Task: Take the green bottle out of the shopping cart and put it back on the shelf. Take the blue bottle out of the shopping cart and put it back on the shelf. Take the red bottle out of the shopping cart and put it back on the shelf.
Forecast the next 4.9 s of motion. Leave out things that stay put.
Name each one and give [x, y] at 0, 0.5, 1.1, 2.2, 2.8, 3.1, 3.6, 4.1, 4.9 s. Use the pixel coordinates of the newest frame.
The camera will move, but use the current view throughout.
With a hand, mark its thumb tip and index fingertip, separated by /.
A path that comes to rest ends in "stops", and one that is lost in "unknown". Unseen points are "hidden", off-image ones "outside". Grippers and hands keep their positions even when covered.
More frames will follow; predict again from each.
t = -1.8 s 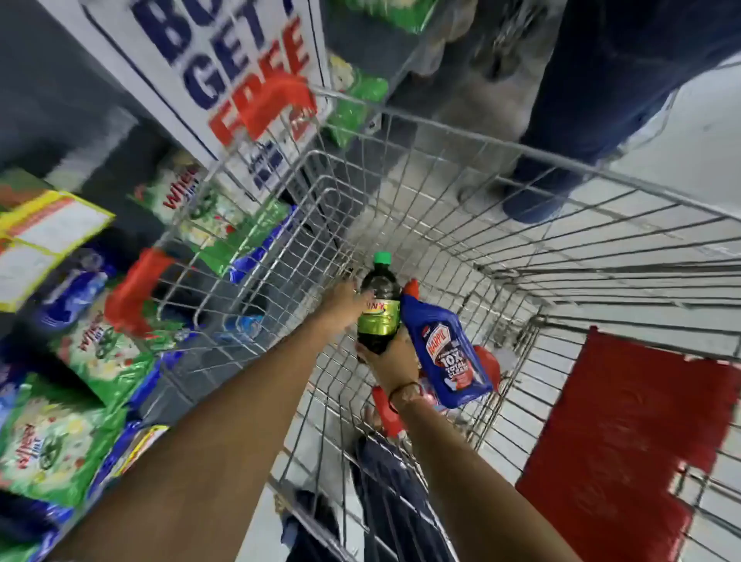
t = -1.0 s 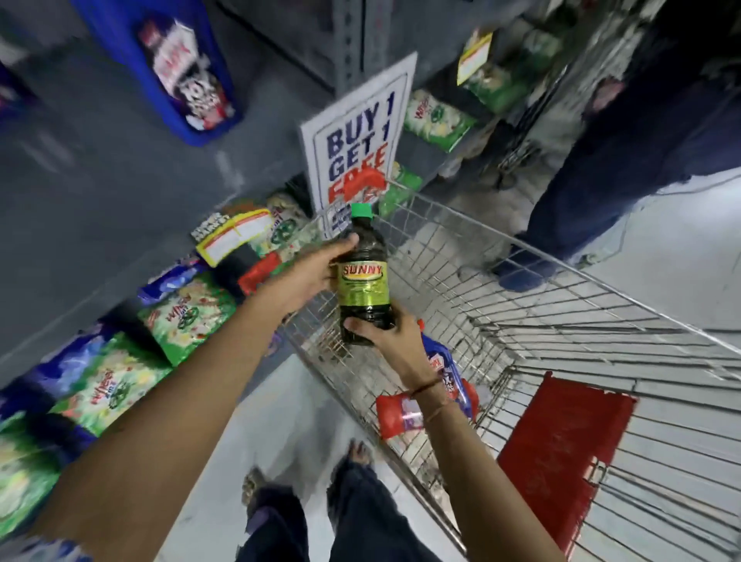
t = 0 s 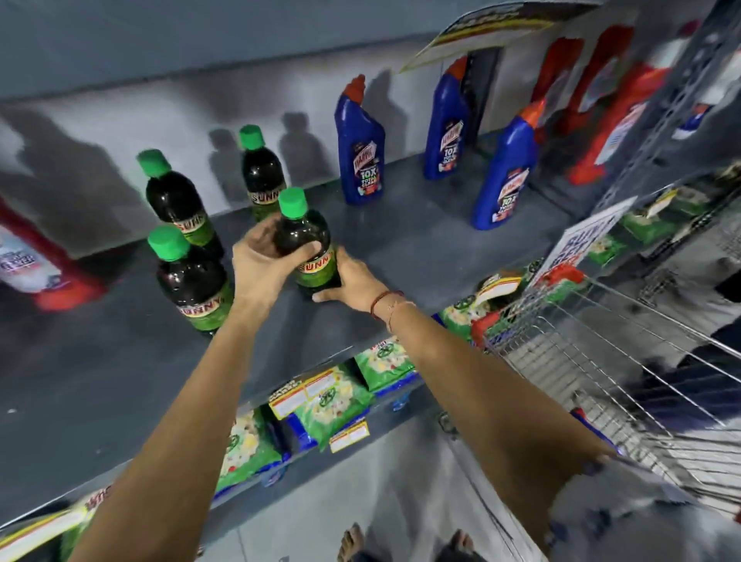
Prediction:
blue Harpic bottle with orange cap: [592, 428] [592, 428] [607, 460] [649, 358] [510, 242] [454, 201] [417, 194] stops
red Harpic bottle with white cap: [612, 494] [612, 494] [612, 494] [612, 494] [612, 494] [612, 494] [612, 494] [613, 489] [630, 485]
left hand: [316, 246]/[291, 213] [391, 308]/[376, 296] [610, 436]/[600, 433] [661, 322]/[657, 328] [510, 219]/[509, 224] [472, 182]/[452, 180] [438, 212]/[416, 201] [630, 441]/[614, 412] [624, 520]/[600, 490]
right hand: [312, 298]/[325, 252] [449, 310]/[457, 286] [628, 492]/[642, 488] [652, 396]/[670, 379] [509, 296]/[527, 263] [448, 252]/[469, 223] [469, 251]/[485, 228] [624, 501]/[628, 516] [652, 474]/[621, 479]

